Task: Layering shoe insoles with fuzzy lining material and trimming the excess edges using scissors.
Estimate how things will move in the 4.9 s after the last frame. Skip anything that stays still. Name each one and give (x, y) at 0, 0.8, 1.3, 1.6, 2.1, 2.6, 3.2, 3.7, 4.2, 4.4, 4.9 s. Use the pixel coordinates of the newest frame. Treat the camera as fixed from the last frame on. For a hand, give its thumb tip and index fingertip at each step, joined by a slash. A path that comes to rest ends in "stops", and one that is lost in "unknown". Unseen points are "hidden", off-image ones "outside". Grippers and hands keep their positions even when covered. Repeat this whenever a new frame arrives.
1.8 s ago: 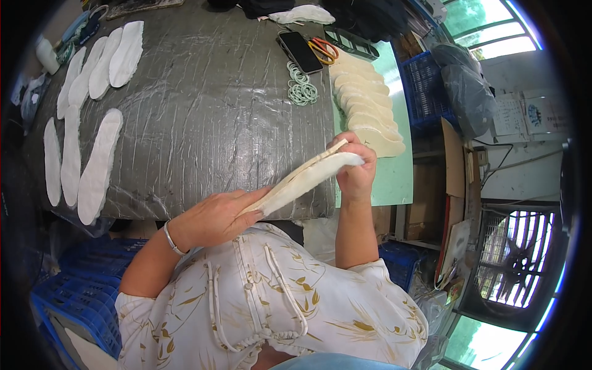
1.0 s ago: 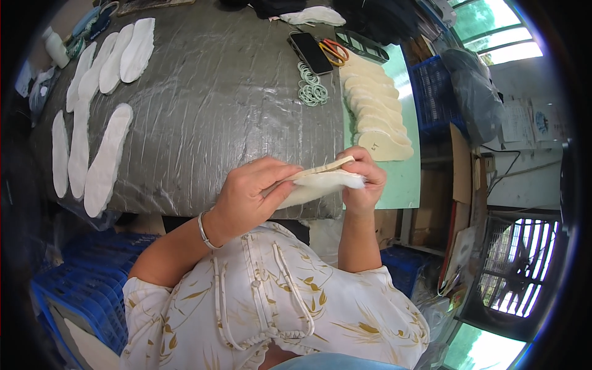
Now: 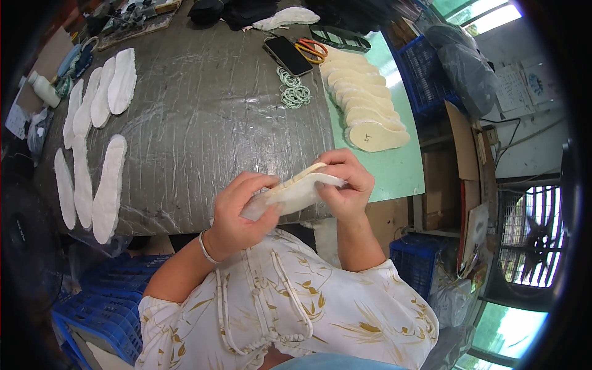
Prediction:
beige insole with fuzzy lining attached: (289, 192) (268, 167) (262, 166) (250, 162) (246, 164) (226, 151) (227, 151) (236, 156) (227, 155) (229, 156) (222, 169)
left hand: (273, 200)/(277, 182) (252, 173)/(251, 154) (247, 175)/(247, 156) (232, 160)/(232, 145) (216, 147)/(220, 134) (180, 144)/(181, 121) (191, 147)/(191, 125) (195, 147)/(204, 119) (200, 157)/(184, 131) (205, 158)/(191, 134) (198, 162)/(187, 141)
right hand: (315, 183)/(317, 174) (294, 174)/(302, 159) (291, 159)/(299, 151) (278, 153)/(289, 126) (270, 129)/(269, 103) (265, 161)/(265, 144) (259, 151)/(270, 147) (264, 137)/(273, 135) (272, 157)/(275, 149) (265, 158)/(268, 152) (278, 141)/(285, 127)

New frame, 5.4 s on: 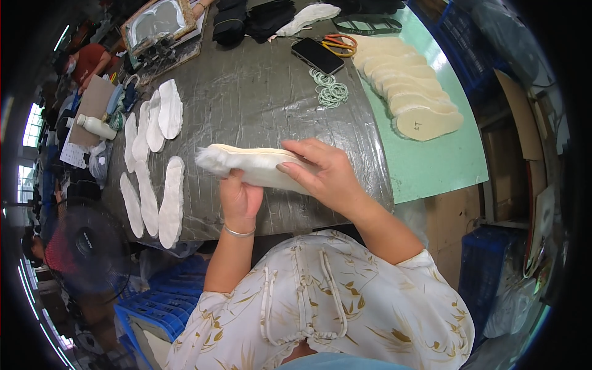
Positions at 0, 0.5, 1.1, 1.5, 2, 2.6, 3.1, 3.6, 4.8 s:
beige insole with fuzzy lining attached: (262, 167) (270, 170) (258, 171) (251, 148) (331, 172) (336, 177) (287, 176) (278, 153) (400, 170)
orange and yellow scissors: (337, 44) (337, 44) (337, 44) (337, 44) (337, 44) (337, 44) (332, 42) (361, 34) (452, 193)
left hand: (238, 168)/(233, 149) (252, 170)/(244, 152) (253, 169)/(256, 161) (283, 178)/(297, 155) (330, 167)/(328, 154) (336, 162)/(337, 154) (280, 165)/(284, 155) (265, 146)/(274, 129) (399, 161)/(406, 151)
right hand: (285, 167)/(287, 148) (292, 159)/(285, 145) (283, 172)/(267, 145) (311, 171)/(302, 144) (370, 157)/(363, 135) (368, 150)/(358, 149) (339, 55)/(339, 48) (366, 46)/(371, 36) (435, 213)/(448, 200)

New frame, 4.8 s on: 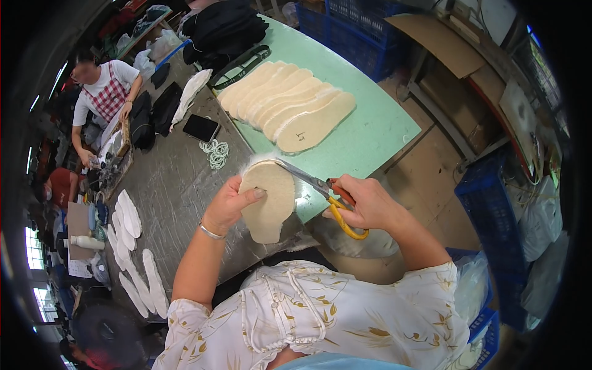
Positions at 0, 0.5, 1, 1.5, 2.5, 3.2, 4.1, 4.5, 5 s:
beige insole with fuzzy lining attached: (267, 198) (262, 195) (270, 194) (271, 194) (268, 200) (273, 195) (279, 204) stops
orange and yellow scissors: (327, 191) (340, 196) (341, 195) (349, 192) (342, 196) (353, 197) (354, 206) (352, 202) (353, 206)
left hand: (259, 193)/(268, 178) (257, 189)/(267, 175) (266, 189)/(276, 175) (267, 187)/(276, 174) (268, 196)/(279, 183) (280, 194)/(289, 184) (280, 204)/(292, 196) stops
right hand: (327, 216)/(341, 194) (341, 223)/(350, 195) (339, 221)/(347, 194) (345, 215)/(357, 190) (341, 218)/(354, 199) (350, 223)/(365, 200) (354, 230)/(365, 202) (354, 231)/(361, 198) (355, 235)/(362, 200)

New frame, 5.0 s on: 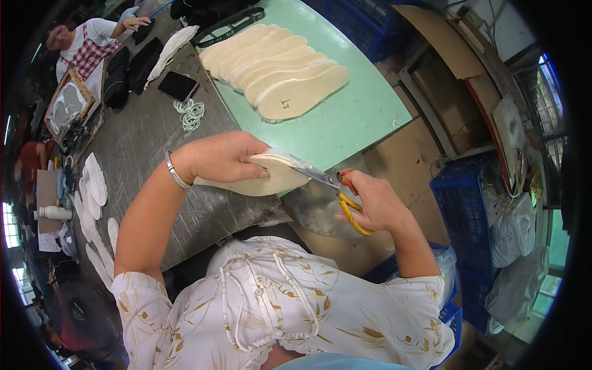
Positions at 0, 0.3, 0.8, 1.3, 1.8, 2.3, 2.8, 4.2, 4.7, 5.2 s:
beige insole with fuzzy lining attached: (261, 177) (263, 179) (265, 182) (269, 184) (271, 187) (274, 188) (268, 166) (311, 103) stops
orange and yellow scissors: (339, 187) (338, 190) (335, 190) (330, 192) (329, 193) (330, 195) (377, 191) (369, 213) (365, 203) (349, 190)
left hand: (262, 178)/(276, 169) (266, 180)/(279, 171) (267, 184)/(277, 175) (268, 186)/(267, 180) (262, 187)/(263, 179) (267, 187)/(267, 179) (263, 165)/(261, 161) (288, 120)/(288, 119) (318, 157)/(312, 151) (327, 157)/(328, 162)
right hand: (336, 217)/(346, 180) (336, 216)/(350, 188) (335, 214)/(347, 184) (333, 210)/(343, 186) (334, 209)/(342, 188) (336, 208)/(347, 191) (375, 186)/(372, 195) (361, 211)/(359, 214) (349, 208)/(358, 206) (345, 205)/(363, 190)

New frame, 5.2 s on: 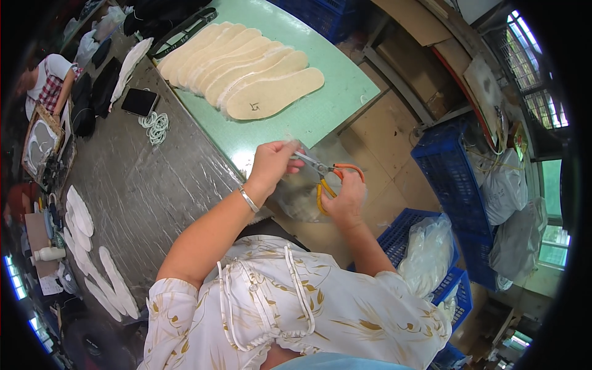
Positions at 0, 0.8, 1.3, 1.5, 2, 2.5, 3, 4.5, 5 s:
orange and yellow scissors: (325, 173) (208, 89) (166, 70) (144, 78) (152, 82) stops
white fuzzy lining piece: (118, 282) (118, 282) (118, 282) (118, 281) (139, 253) (148, 233) (143, 247) stops
left hand: (296, 143)/(299, 148) (269, 207)/(274, 193) (142, 280)/(135, 279) (132, 288)/(113, 292) (129, 242)/(111, 246) (121, 212)/(109, 200) (145, 311)/(130, 293) outside/(212, 368) outside/(192, 363)
right hand: (324, 188)/(340, 170) (220, 99)/(223, 82) (171, 70)/(165, 65) (149, 98)/(143, 94) (164, 228)/(155, 220) (179, 263)/(154, 229) (151, 276)/(131, 261) outside outside

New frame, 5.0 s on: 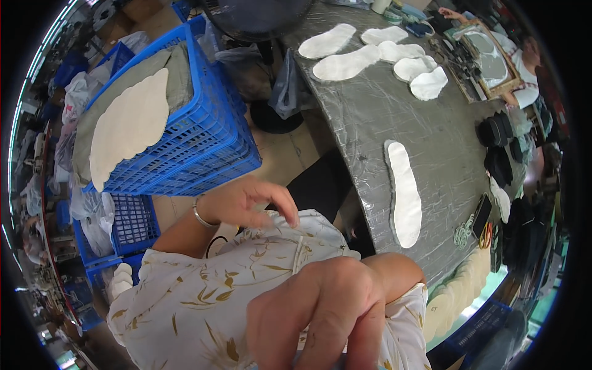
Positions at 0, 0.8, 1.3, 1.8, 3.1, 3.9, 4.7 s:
plain beige insole: (146, 118) (138, 101) (152, 17) (421, 164) (519, 270) (423, 238) (443, 247)
left hand: (266, 227)/(279, 220) (122, 85)/(119, 83) (133, 17)/(131, 11) (419, 136)/(437, 140) (388, 237)/(430, 217) (370, 164)/(373, 156) unknown
right hand: outside (291, 159)/(286, 149) (326, 122)/(327, 101) (437, 168)/(452, 163) (477, 303)/(483, 304) (413, 277)/(414, 274) (414, 265)/(408, 264)

